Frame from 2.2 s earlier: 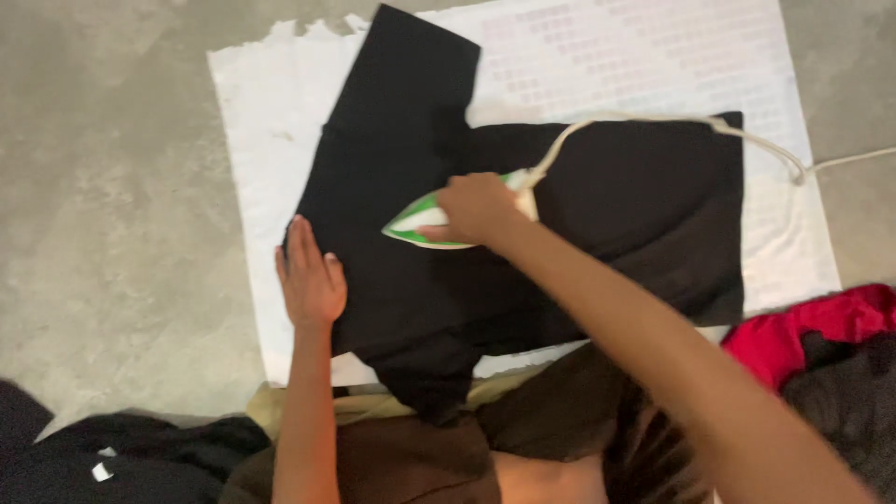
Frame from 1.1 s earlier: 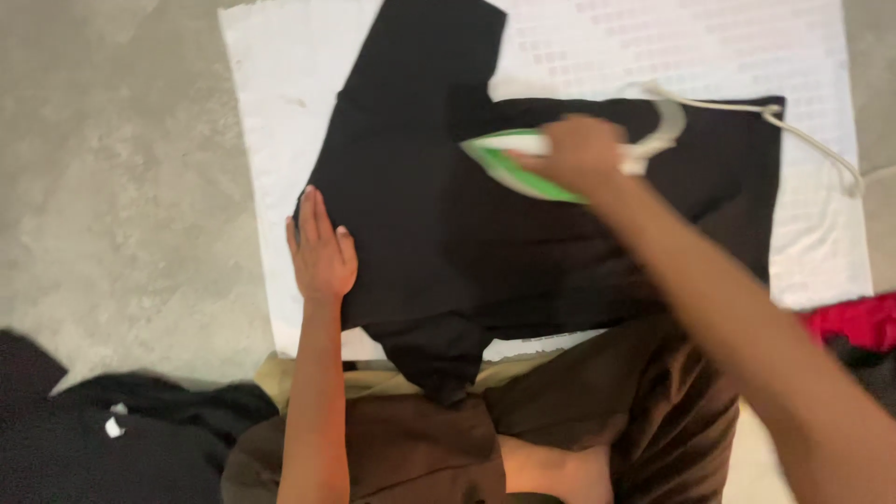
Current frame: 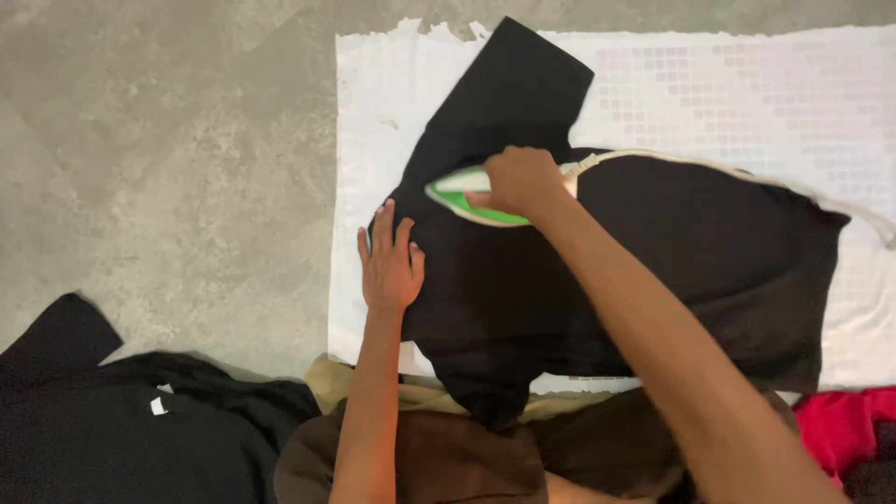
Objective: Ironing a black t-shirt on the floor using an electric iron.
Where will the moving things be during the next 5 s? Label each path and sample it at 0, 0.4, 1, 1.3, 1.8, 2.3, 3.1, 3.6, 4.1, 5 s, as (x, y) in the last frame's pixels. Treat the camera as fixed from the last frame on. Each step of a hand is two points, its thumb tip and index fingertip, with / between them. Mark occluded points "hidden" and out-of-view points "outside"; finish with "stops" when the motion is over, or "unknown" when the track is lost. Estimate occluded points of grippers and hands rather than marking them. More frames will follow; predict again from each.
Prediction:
green and white electric iron: (496, 192) (579, 201) (617, 240) (543, 221) (769, 257) (509, 215) (827, 269) hidden hidden outside
black t-shirt: (581, 256) (581, 256) (581, 256) (581, 256) (581, 256) (581, 256) (579, 259) (594, 264) (598, 267) (562, 244)
left hand: (412, 245)/(409, 222) (418, 250)/(414, 224) (416, 241)/(406, 207) (412, 242)/(399, 201) (415, 244)/(403, 203) (409, 243)/(386, 201) (403, 227)/(381, 197) (409, 212)/(402, 198) (393, 177)/(394, 165) (799, 224)/(801, 218)
right hand: (462, 190)/(503, 177) (554, 210)/(591, 199) (592, 259)/(627, 241) (512, 244)/(548, 226) (746, 262)/(778, 257) (466, 212)/(509, 210) (840, 248)/(865, 267) unknown

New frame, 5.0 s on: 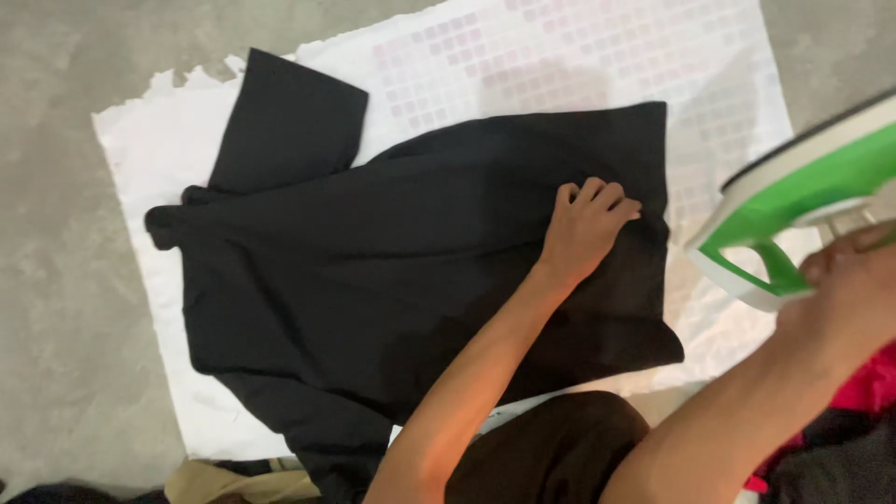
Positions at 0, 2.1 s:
black t-shirt: (427, 266) (370, 226)
left hand: (632, 210)/(633, 203) (128, 143)/(95, 113)
right hand: (850, 249)/(865, 242) (826, 251)/(822, 252)

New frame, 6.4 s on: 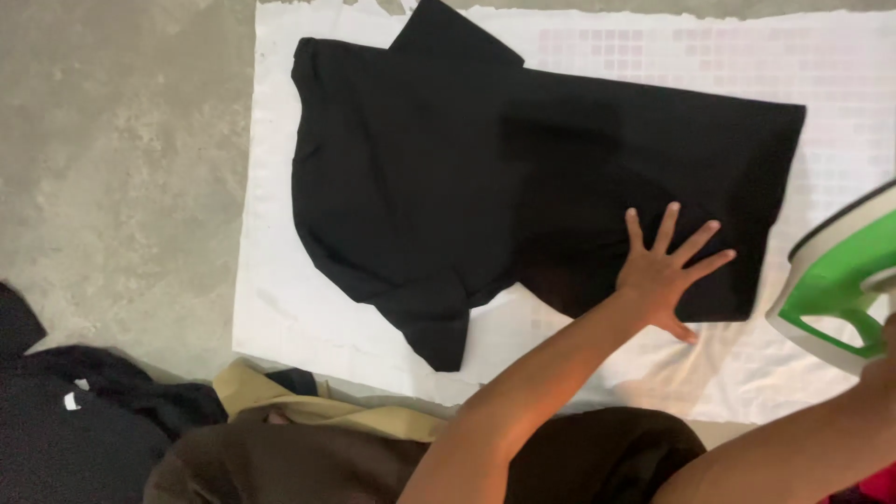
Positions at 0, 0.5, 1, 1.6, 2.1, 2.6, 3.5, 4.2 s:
green and white electric iron: hidden hidden (717, 250) (595, 285) (596, 288) (596, 290) (375, 312) (374, 277)
black t-shirt: (525, 189) (535, 206) (504, 208) (510, 201) (535, 201) (505, 221) (452, 188) (452, 188)
left hand: (689, 341)/(729, 255) (650, 292)/(647, 250) (329, 262)/(320, 254) (433, 277)/(431, 241) (432, 287)/(449, 242) (300, 368)/(309, 354) (402, 358)/(342, 283) (407, 362)/(331, 285)

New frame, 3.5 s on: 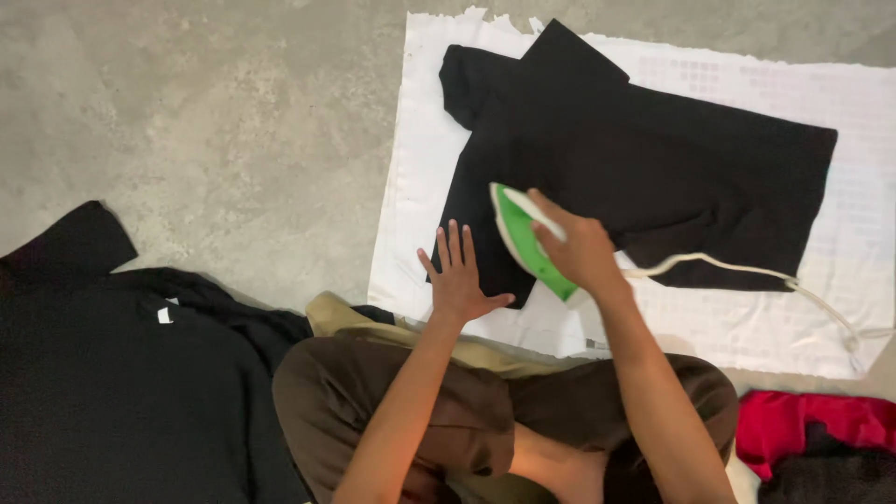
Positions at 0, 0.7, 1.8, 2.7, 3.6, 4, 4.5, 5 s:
green and white electric iron: (535, 242) (502, 226) (494, 231) (483, 259) (505, 266) (489, 217) (510, 208) (762, 214)
black t-shirt: (623, 175) (623, 175) (623, 175) (623, 175) (623, 175) (623, 175) (623, 175) (633, 147)
left hand: (509, 300)/(465, 229) (512, 303)/(449, 231) (440, 241)/(430, 211) (412, 231)/(433, 207) (440, 249)/(430, 210) (441, 249)/(429, 208) (439, 253)/(431, 209) (498, 267)/(503, 262)
right hand: (530, 230)/(528, 201) (496, 205)/(490, 184) (488, 218)/(477, 194) (477, 255)/(466, 237) (500, 256)/(488, 233) (480, 195)/(478, 172) (504, 188)/(493, 166) (771, 189)/(776, 159)

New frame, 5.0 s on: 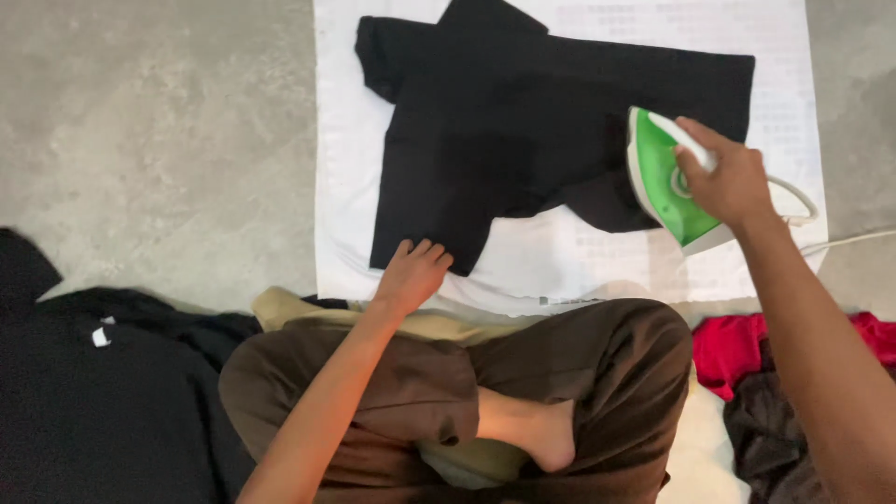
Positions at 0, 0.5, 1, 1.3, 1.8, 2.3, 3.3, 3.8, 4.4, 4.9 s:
green and white electric iron: (679, 179) (770, 137) (779, 121) (782, 113) (795, 111) (815, 120) (750, 154) (736, 162) (751, 166) (739, 150)
black t-shirt: (546, 129) (565, 119) (546, 127) (532, 126) (530, 120) (557, 118) (563, 147) (561, 160) (541, 154) (538, 153)
left hand: (436, 268)/(440, 263) (441, 260)/(450, 252) (513, 266)/(509, 258) (663, 213)/(670, 206) (682, 191)/(684, 148) (731, 190)/(727, 182) (437, 228)/(411, 205) (390, 285)/(378, 298) (393, 316)/(375, 309) (633, 253)/(650, 241)
right hand: (683, 154)/(685, 122) (787, 116)/(796, 83) (799, 103)/(806, 71) (800, 98)/(810, 64) (810, 96)/(824, 61) (846, 90)/(858, 67) (757, 130)/(762, 99) (745, 139)/(750, 109) (759, 148)/(767, 116) (751, 136)/(756, 107)

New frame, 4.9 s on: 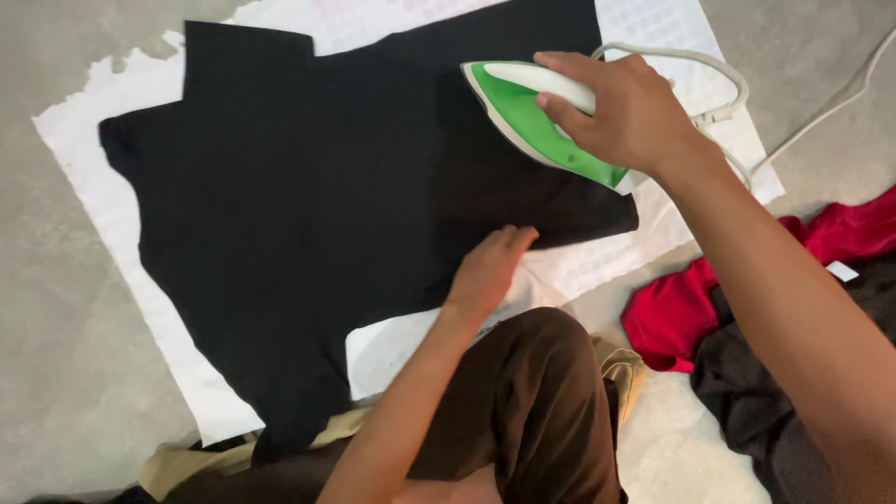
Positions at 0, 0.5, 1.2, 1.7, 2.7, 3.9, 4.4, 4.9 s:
green and white electric iron: (549, 122) (541, 126) (525, 152) (472, 204) (424, 253) (551, 177) (398, 196) (485, 209)
black t-shirt: (371, 189) (371, 194) (390, 180) stops
left hand: (518, 257)/(531, 238) (535, 222)/(541, 206) (668, 306)/(681, 291) (257, 309)/(252, 292) (296, 305)/(254, 275) stops
right hand: (551, 102)/(548, 59) (542, 106)/(536, 65) (522, 154)/(536, 126) (426, 221)/(480, 203) (370, 277)/(419, 259) (521, 157)/(573, 167) (346, 193)/(393, 187) (453, 234)/(505, 212)

